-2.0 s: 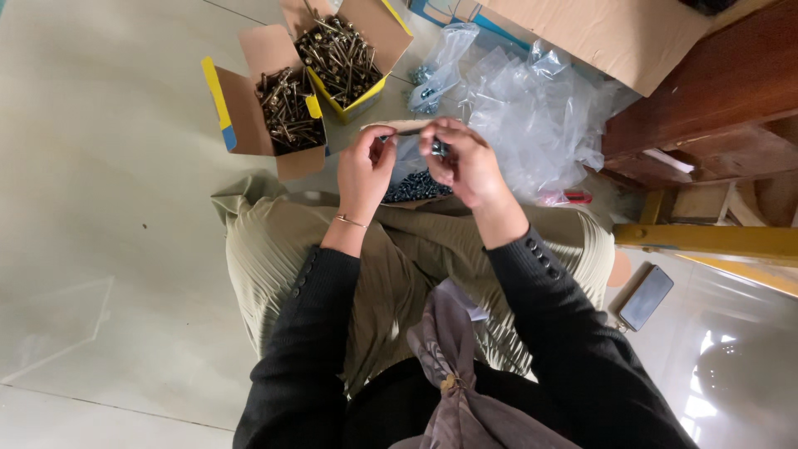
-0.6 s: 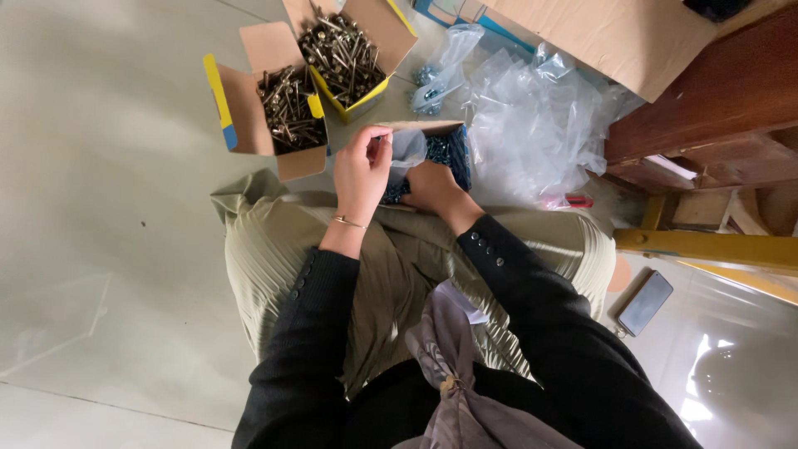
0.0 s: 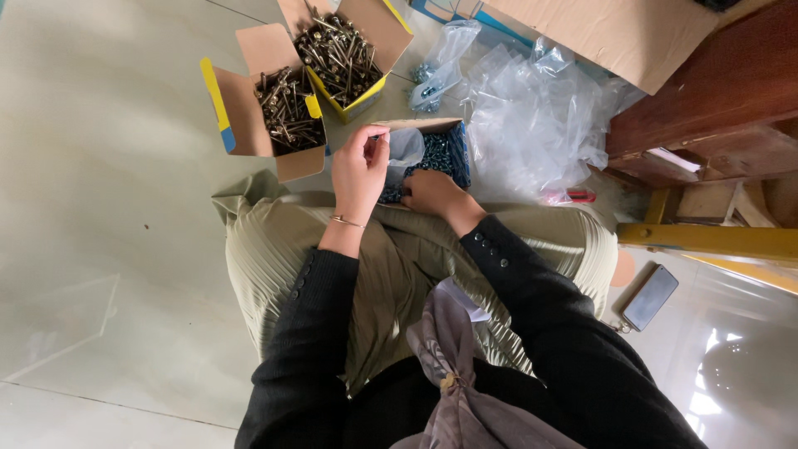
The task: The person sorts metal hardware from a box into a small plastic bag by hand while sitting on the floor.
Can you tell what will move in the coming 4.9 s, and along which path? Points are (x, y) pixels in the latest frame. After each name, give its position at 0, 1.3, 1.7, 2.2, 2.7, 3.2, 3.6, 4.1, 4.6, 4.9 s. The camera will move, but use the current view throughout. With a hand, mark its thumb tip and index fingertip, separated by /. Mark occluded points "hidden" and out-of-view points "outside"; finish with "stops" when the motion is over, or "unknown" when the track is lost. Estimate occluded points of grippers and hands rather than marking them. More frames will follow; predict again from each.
right hand: (403, 198)/(409, 195) (456, 149)/(439, 137) (462, 153)/(441, 130) (470, 170)/(440, 128) (462, 175)/(438, 130) (428, 160)/(385, 123) (429, 171)/(426, 157) (419, 176)/(420, 159) (418, 172)/(414, 164) (456, 140)/(439, 128)

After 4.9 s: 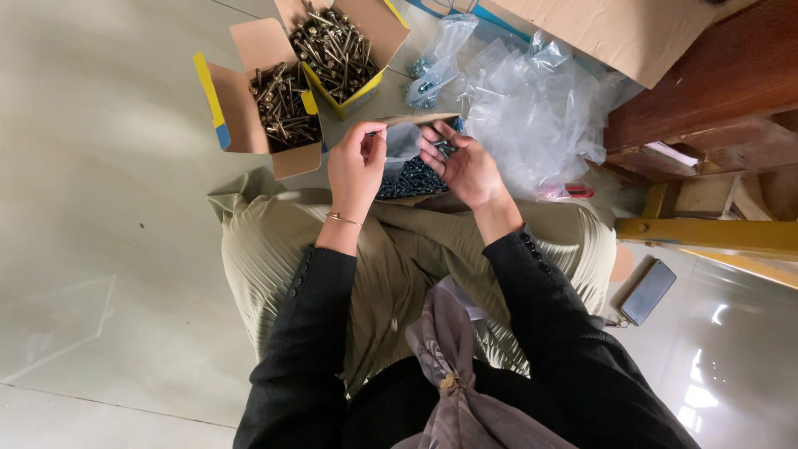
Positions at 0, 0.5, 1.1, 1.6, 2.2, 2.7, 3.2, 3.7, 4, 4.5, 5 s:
handful of small blue screws: hidden hidden hidden hidden hidden hidden (438, 161) (445, 158) (450, 157) (454, 144) hidden
right hand: (455, 138)/(438, 126) (456, 156)/(435, 121) (430, 146)/(419, 127) (395, 178)/(409, 173) (409, 181)/(414, 160) (422, 181)/(417, 178) (441, 166)/(447, 157) (458, 149)/(465, 156) (464, 142)/(442, 128) (456, 152)/(450, 120) (433, 155)/(428, 138)

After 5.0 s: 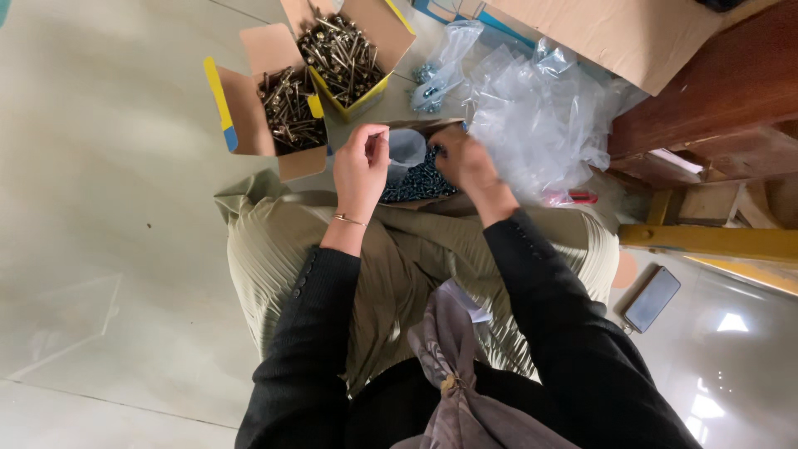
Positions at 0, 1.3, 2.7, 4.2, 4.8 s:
right hand: (437, 157)/(432, 140) (456, 146)/(438, 140) (461, 156)/(447, 133) (434, 159)/(426, 142) (432, 176)/(427, 173)

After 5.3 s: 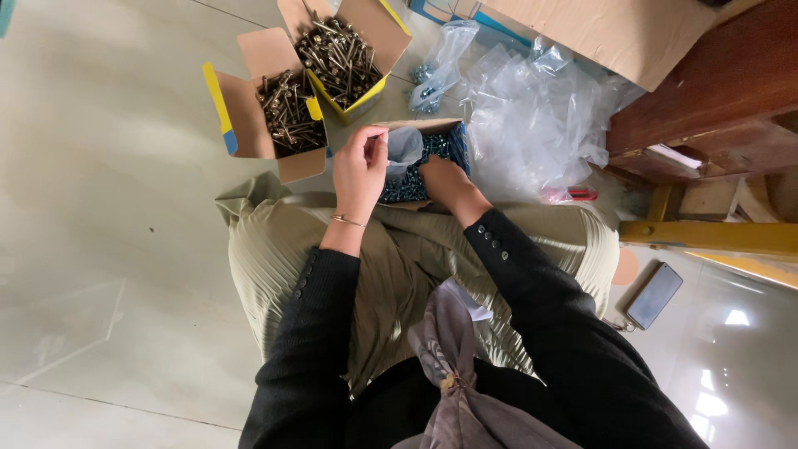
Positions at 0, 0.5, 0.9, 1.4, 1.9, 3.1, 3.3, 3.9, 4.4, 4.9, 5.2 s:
right hand: (433, 179)/(426, 181) (451, 147)/(440, 134) (454, 150)/(434, 128) (452, 165)/(436, 128) (471, 91)/(460, 72) (458, 152)/(453, 145) (478, 120)/(470, 102) (421, 193)/(420, 179) (426, 192)/(427, 188) (427, 169)/(424, 161) (442, 142)/(429, 145)

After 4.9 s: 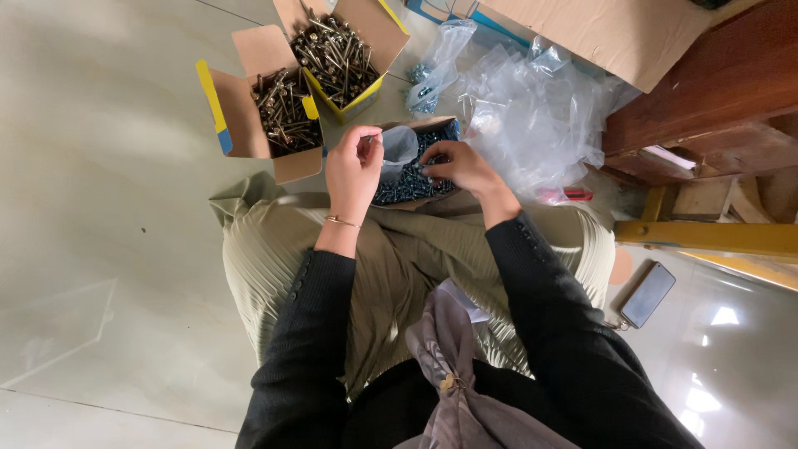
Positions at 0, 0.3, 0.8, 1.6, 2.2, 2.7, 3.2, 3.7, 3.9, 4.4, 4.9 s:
small clear plastic bag: (398, 150) (399, 149) (395, 149) (394, 151) (457, 117) (445, 92) stops
small clear plastic bag: hidden hidden hidden hidden hidden hidden (549, 99) (442, 180) (424, 187) (419, 168) (413, 161)
left hand: (375, 140)/(379, 136) (377, 143)/(379, 139) (372, 141)/(374, 134) (375, 141)/(377, 126) (383, 143)/(383, 115) (385, 143)/(388, 126) (390, 173)/(369, 145) (418, 149)/(407, 123) (426, 172)/(423, 160) (411, 168)/(414, 162) (403, 160)/(403, 155)
right hand: (424, 171)/(421, 163) (439, 143)/(426, 146) (450, 140)/(433, 123) (422, 144)/(396, 117) (466, 104)/(455, 124) (505, 98)/(501, 68) (551, 87)/(552, 91) (454, 163)/(451, 159) (432, 170)/(430, 171) (423, 167)/(416, 158) (417, 167)/(420, 170)

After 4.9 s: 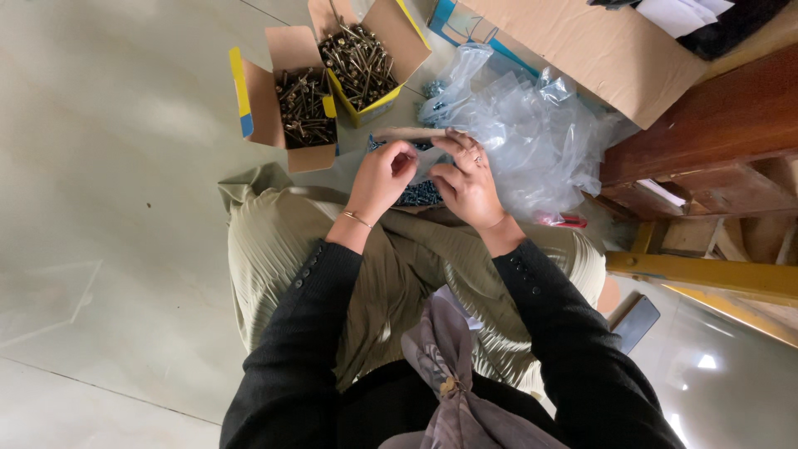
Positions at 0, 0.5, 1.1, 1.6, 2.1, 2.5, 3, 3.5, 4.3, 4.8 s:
small clear plastic bag: (425, 163) (415, 141) (420, 142) (423, 180) (414, 167) (408, 209) (413, 144) stops
left hand: (415, 162)/(416, 157) (386, 136)/(391, 135) (397, 142)/(399, 136) (411, 166)/(409, 168) (403, 170)/(404, 177) (397, 191)/(400, 194) (396, 144)/(398, 139) stops
right hand: (429, 169)/(432, 171) (409, 181)/(408, 164) (392, 201)/(395, 188) (391, 199)/(397, 181) (438, 154)/(434, 160) (471, 159)/(457, 143) (471, 169)/(464, 133) (468, 162)/(457, 140) (465, 160)/(454, 145) (469, 157)/(455, 137)

